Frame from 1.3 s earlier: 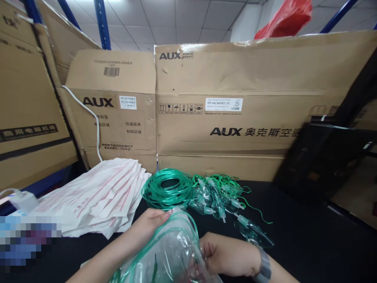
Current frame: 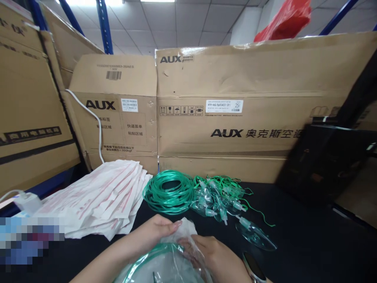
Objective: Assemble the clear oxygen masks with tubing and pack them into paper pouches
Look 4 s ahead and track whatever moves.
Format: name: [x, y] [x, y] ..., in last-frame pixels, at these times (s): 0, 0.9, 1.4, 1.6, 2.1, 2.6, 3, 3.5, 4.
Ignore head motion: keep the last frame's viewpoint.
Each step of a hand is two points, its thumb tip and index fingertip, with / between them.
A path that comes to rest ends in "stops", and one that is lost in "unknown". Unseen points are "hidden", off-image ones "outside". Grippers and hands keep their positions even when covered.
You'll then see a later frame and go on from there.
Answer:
paper pouch with mask and green tubing: [168, 261] [168, 234] [167, 225] [166, 226] [169, 226] [192, 192] [299, 185] [291, 201] [300, 214]
left hand: [180, 222]/[181, 242] [155, 192]/[162, 190] [147, 187]/[154, 184] [146, 189]/[153, 186] [152, 191]/[155, 185] [149, 189]/[161, 190] [156, 194]/[168, 191] [159, 195]/[174, 199] [170, 206]/[177, 212]
right hand: [186, 254]/[179, 251] [208, 201]/[198, 192] [192, 230]/[186, 240] [193, 224]/[187, 241] [191, 225]/[185, 235] [219, 209]/[215, 215] [319, 197]/[327, 209] [283, 204]/[286, 210] [197, 205]/[190, 199]

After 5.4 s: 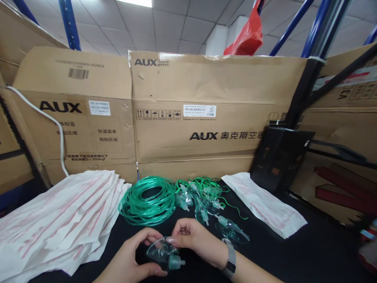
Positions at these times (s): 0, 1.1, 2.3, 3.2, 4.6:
clear oxygen mask: [164, 252] [148, 235] [151, 242] stops
left hand: [163, 271]/[164, 242] [149, 226]/[150, 224] [153, 225]/[154, 231] stops
right hand: [169, 243]/[176, 240] [224, 182]/[224, 180] [205, 195]/[207, 195] [206, 197]/[204, 193] [206, 196]/[203, 196]

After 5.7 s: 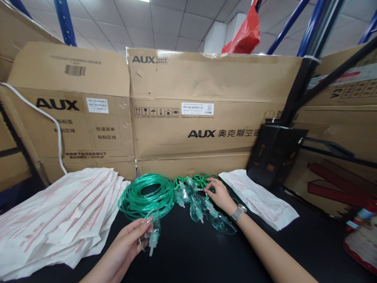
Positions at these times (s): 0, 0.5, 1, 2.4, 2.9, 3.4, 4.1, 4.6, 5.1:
clear oxygen mask: [151, 233] [150, 232] [151, 232] [151, 233] [151, 232] [156, 237] [158, 243] [162, 250] [163, 247]
metal nose clip strip: hidden [209, 177] [206, 182] [186, 197] [182, 218] [172, 223] [165, 233] [165, 237] [166, 234]
left hand: [151, 220]/[153, 222] [151, 219]/[151, 225] [151, 220]/[152, 225] [152, 220]/[153, 225] [152, 220]/[153, 224] [158, 226]/[159, 231] [162, 235]/[163, 234] [164, 245]/[164, 241] [162, 241]/[163, 240]
right hand: [206, 188]/[207, 191] [211, 180]/[210, 178] [207, 184]/[206, 181] [192, 192]/[185, 193] [182, 206]/[174, 203] [172, 224]/[170, 238] [166, 239]/[171, 247] [166, 241]/[175, 246] [167, 236]/[180, 239]

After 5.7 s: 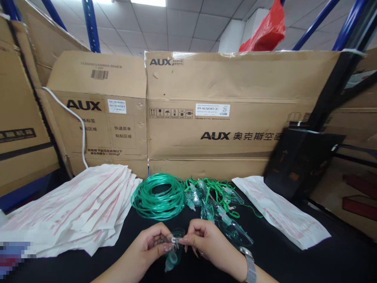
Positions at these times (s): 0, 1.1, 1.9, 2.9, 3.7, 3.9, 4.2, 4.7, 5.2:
clear oxygen mask: [173, 249] [173, 248] [168, 256] [172, 253] [172, 251] [172, 250] [171, 249] [175, 252] [176, 250]
metal nose clip strip: [176, 240] [178, 235] [172, 244] [174, 232] [174, 241] [174, 239] [174, 237] [175, 239] [177, 238]
left hand: [173, 244]/[172, 245] [172, 242]/[175, 240] [173, 240]/[172, 246] [167, 231]/[166, 241] [169, 234]/[157, 244] [169, 232]/[156, 242] [168, 228]/[157, 241] [172, 231]/[162, 245] [173, 236]/[167, 248]
right hand: [179, 237]/[190, 243] [181, 233]/[191, 245] [177, 239]/[188, 252] [185, 232]/[184, 245] [183, 228]/[183, 246] [184, 227]/[182, 245] [181, 240]/[181, 241] [183, 236]/[186, 243] [184, 232]/[185, 241]

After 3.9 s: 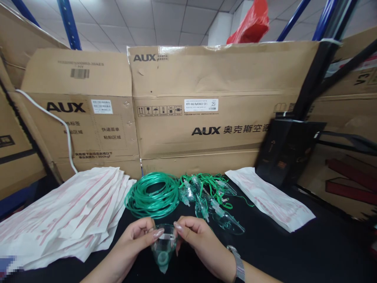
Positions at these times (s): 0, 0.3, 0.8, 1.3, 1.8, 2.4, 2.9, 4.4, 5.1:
clear oxygen mask: [164, 246] [163, 246] [167, 248] [169, 246] [168, 247] [168, 246] [166, 249] [167, 253] [170, 256]
left hand: [161, 229]/[149, 240] [161, 225]/[151, 239] [164, 228]/[156, 243] [165, 233]/[160, 245] [164, 228]/[160, 244] [166, 238]/[161, 237] [165, 235]/[160, 242] [167, 239]/[159, 249] [167, 239]/[162, 252]
right hand: [176, 223]/[175, 241] [173, 236]/[174, 237] [174, 232]/[178, 238] [175, 228]/[178, 237] [176, 226]/[178, 236] [174, 224]/[178, 235] [173, 228]/[178, 239] [170, 237]/[177, 241] [171, 240]/[175, 240]

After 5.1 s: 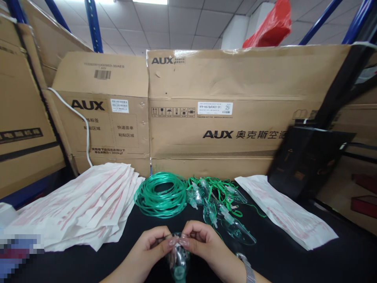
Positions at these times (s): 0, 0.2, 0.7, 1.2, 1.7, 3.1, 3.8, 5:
metal nose clip strip: [178, 240] [179, 241] [179, 243] [180, 242] [179, 244] [180, 244] [179, 249] [177, 246]
left hand: [176, 240]/[171, 253] [180, 246]/[173, 250] [181, 247]/[174, 251] [180, 248]/[176, 250] [181, 247]/[171, 250] [181, 248]/[173, 248] [180, 253]/[178, 260] [182, 259]/[174, 252]
right hand: [182, 242]/[184, 242] [183, 239]/[186, 241] [182, 242]/[186, 244] [183, 239]/[188, 241] [180, 242]/[187, 245] [181, 234]/[189, 244] [180, 245]/[188, 248] [181, 238]/[191, 243]

